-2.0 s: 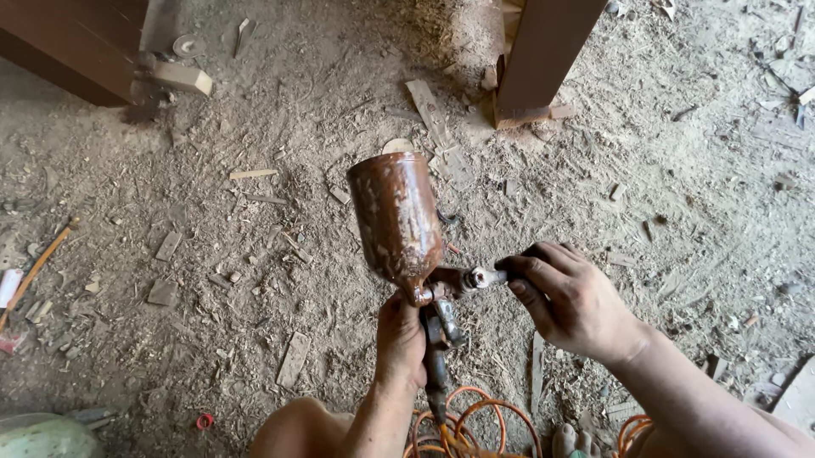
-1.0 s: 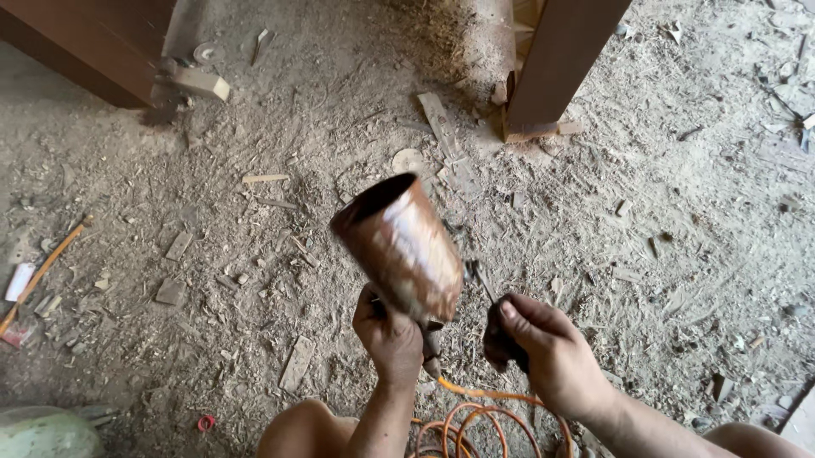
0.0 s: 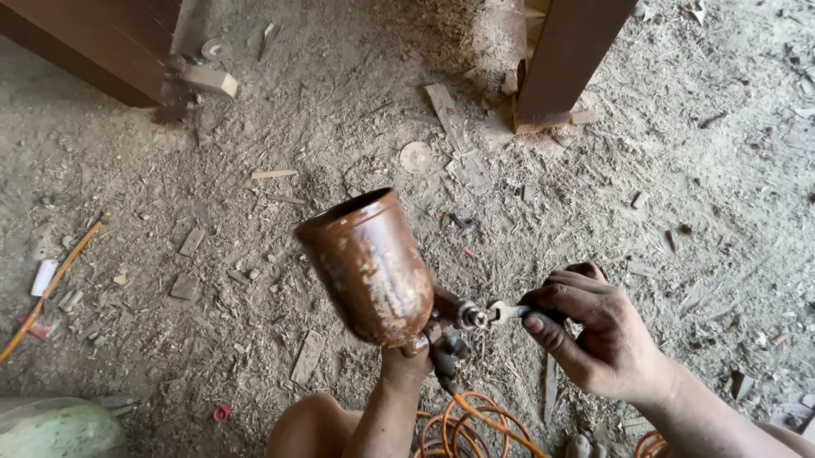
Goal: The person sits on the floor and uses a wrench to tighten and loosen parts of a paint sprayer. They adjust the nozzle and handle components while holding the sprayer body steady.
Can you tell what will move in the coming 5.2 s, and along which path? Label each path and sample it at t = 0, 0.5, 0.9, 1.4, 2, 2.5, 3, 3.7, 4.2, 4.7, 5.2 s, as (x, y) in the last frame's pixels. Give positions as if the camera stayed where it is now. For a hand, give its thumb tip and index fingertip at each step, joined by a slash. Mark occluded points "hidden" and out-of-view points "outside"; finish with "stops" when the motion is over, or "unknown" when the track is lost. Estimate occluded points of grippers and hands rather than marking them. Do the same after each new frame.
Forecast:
paint spray gun with brown cup: (385, 299) (420, 276) (424, 269) (430, 267) (434, 259) (441, 254) (438, 254) (438, 279) (434, 277) (447, 264) (424, 260)
small open-ended wrench: (520, 312) (525, 311) (522, 302) (528, 299) (529, 287) (535, 287) (536, 284) (542, 303) (529, 306) (514, 286) (505, 289)
left hand: (436, 310)/(438, 297) (458, 315)/(452, 293) (457, 306)/(445, 289) (444, 293)/(463, 299) (434, 298)/(440, 289) (430, 300)/(438, 299) (435, 303)/(447, 294) (440, 307)/(449, 295) (443, 309)/(455, 307) (427, 276)/(426, 269) (415, 276)/(423, 278)
right hand: (533, 322)/(527, 322) (531, 321)/(525, 312) (510, 317)/(513, 292) (514, 311)/(517, 296) (517, 299)/(520, 282) (523, 298)/(527, 285) (522, 293)/(526, 280) (518, 318)/(531, 292) (503, 313)/(523, 306) (504, 297)/(503, 308) (510, 293)/(493, 311)

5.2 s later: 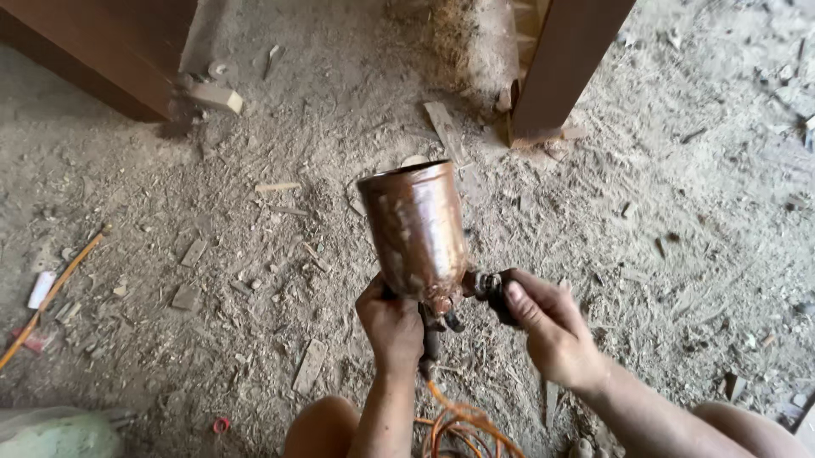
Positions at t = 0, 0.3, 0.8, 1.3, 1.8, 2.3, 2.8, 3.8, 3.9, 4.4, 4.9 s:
paint spray gun with brown cup: (423, 261) (407, 270) (409, 267) (415, 280) (495, 251) (516, 282) (563, 270) (401, 314) (377, 323) (398, 301) (417, 292)
small open-ended wrench: (502, 288) (511, 293) (533, 296) (543, 299) (561, 283) (538, 335) (544, 333) (559, 325) (556, 327) (537, 315) (546, 320)
green adjustment knob: hidden hidden hidden hidden (415, 318) (480, 358) (550, 402) stops
left hand: (414, 276)/(422, 278) (409, 285)/(414, 284) (418, 282)/(422, 277) (423, 292)/(427, 292) (392, 284)/(400, 285) (432, 294)/(456, 298) (475, 330)/(497, 298) (382, 323)/(430, 304) (380, 332)/(433, 317) (388, 337)/(450, 347) (402, 337)/(445, 353)
right hand: (506, 291)/(490, 309) (508, 298)/(501, 303) (519, 311)/(507, 294) (531, 307)/(521, 297) (554, 268)/(551, 266) (556, 277)/(544, 271) (562, 246)/(542, 272) (522, 335)/(513, 301) (516, 350)/(511, 325) (541, 332)/(528, 333) (552, 329)/(518, 314)

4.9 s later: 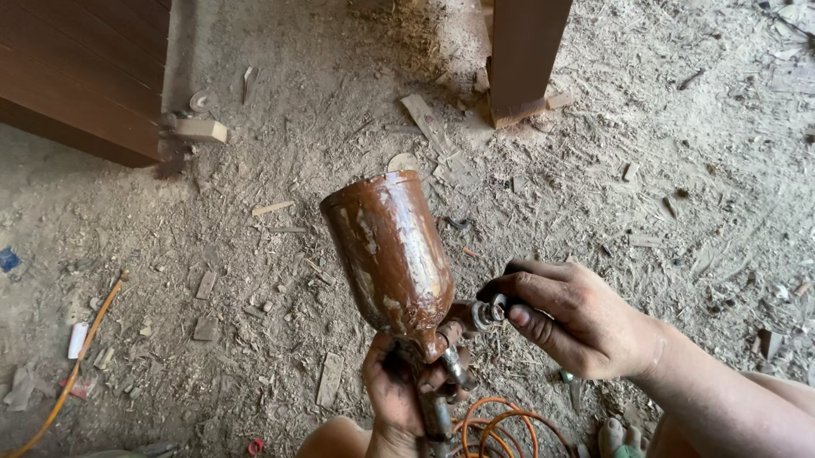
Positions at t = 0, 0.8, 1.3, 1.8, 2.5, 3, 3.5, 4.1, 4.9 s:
paint spray gun with brown cup: (402, 293) (412, 276) (434, 269) (454, 267) (450, 259) (449, 256) (508, 266) (551, 310) (453, 288)
small open-ended wrench: (509, 305) (508, 289) (517, 267) (518, 275) hidden hidden hidden hidden (581, 378)
left hand: (395, 337)/(435, 347) (399, 330)/(441, 330) (403, 322)/(445, 326) (429, 312)/(462, 327) (450, 311)/(472, 325) (446, 292)/(460, 305) (475, 324)/(485, 332) (500, 344)/(513, 347) (429, 331)/(438, 333)
right hand: (514, 313)/(485, 303) (513, 301)/(494, 274) (520, 319)/(487, 283) (519, 314)/(501, 277) (505, 284)/(508, 277) (486, 256)/(492, 267) (569, 284)/(571, 283) (591, 329)/(607, 317) (556, 387)/(558, 370)

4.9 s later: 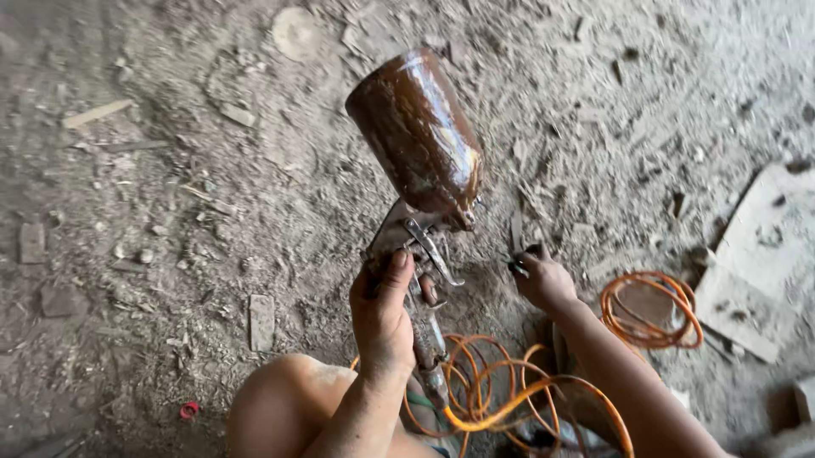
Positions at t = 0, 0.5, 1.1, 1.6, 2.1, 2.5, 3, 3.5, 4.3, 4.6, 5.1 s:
paint spray gun with brown cup: (423, 191) (442, 193) (394, 213) (408, 175) (422, 186) (474, 157) (475, 164) (461, 187) (448, 181) (447, 184) (446, 177)
small open-ended wrench: (535, 252) (565, 179) (582, 169) (551, 144) (435, 237) hidden hidden hidden hidden hidden hidden
green adjustment knob: (516, 266) (538, 202) (526, 200) (530, 181) (443, 260) (400, 299) (388, 298) (373, 296) (361, 321) (360, 301) (366, 282)
left hand: (402, 255)/(412, 253) (399, 277)/(414, 263) (353, 299)/(369, 261) (292, 299)/(371, 269) (328, 270)/(387, 262) (375, 287)/(384, 264) (393, 293)/(400, 259) (397, 285)/(392, 278) (394, 304)/(388, 266) (388, 294)/(392, 272) (373, 284)/(378, 260)
right hand: (512, 266)/(512, 249) (530, 226)/(540, 190) (544, 234)/(529, 184) (541, 202)/(525, 172) (417, 260)/(412, 246) (461, 231)/(450, 230) (456, 242)/(459, 245) (444, 258)/(446, 256) (441, 257)/(430, 256) (437, 263)/(425, 260) (436, 249)/(441, 252)

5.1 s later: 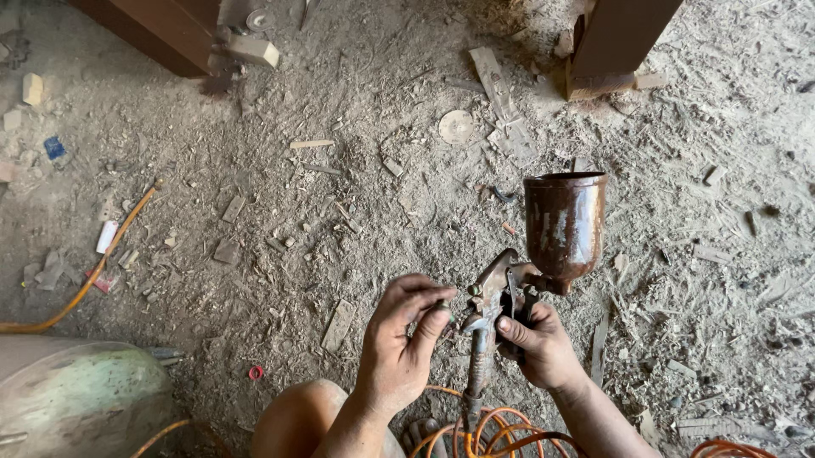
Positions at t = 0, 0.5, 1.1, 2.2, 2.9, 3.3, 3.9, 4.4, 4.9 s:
paint spray gun with brown cup: (532, 270) (531, 263) (534, 265) (481, 255) (486, 232) (491, 230) (438, 224) (418, 228) (433, 221)
small open-ended wrench: hidden hidden hidden (519, 325) (546, 309) (557, 314) (575, 262) (568, 262) (600, 259)
green adjustment knob: (440, 318) (451, 303) (458, 303) (465, 303) (500, 296) (517, 302) (539, 263) (534, 269) (566, 262)
left hand: (444, 312)/(453, 298) (446, 320)/(453, 295) (455, 322)/(460, 295) (468, 314)/(460, 271) (523, 311)/(472, 241) (530, 310)/(487, 239) (513, 296)/(462, 250) (497, 294)/(442, 256) (513, 299)/(446, 261)
right hand: (504, 322)/(508, 327) (500, 313)/(503, 315) (498, 319)/(502, 326) (493, 313)/(503, 295) (511, 312)/(508, 290) (522, 308)/(519, 294) (549, 262)/(546, 265) (539, 268)/(545, 270) (563, 262)/(560, 262)

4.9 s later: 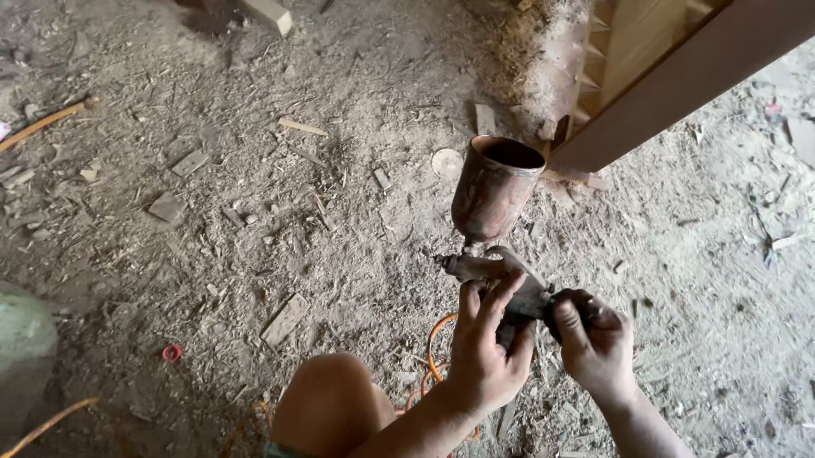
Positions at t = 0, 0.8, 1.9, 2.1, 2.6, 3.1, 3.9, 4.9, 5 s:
paint spray gun with brown cup: (490, 239) (514, 244) (509, 240) (489, 239) (498, 245) (510, 252) (527, 278) (542, 275) (541, 275)
green adjustment knob: (555, 305) (568, 304) (573, 313) (564, 309) (554, 308) (572, 309) hidden (614, 332) (614, 333)
left hand: (535, 326)/(513, 279) (527, 325)/(540, 291) (529, 313)/(531, 280) (502, 299)/(488, 262) (501, 300)/(446, 245) (489, 289)/(450, 242) (555, 342)/(536, 301) (539, 327)/(529, 293) (538, 328)/(528, 291)
right hand: (557, 304)/(547, 304) (583, 309)/(567, 303) (597, 296)/(570, 289) (571, 308)/(566, 300) (561, 306)/(553, 302) (520, 352)/(516, 332) (584, 379)/(530, 348) (590, 384)/(544, 347) (591, 384)/(542, 342)

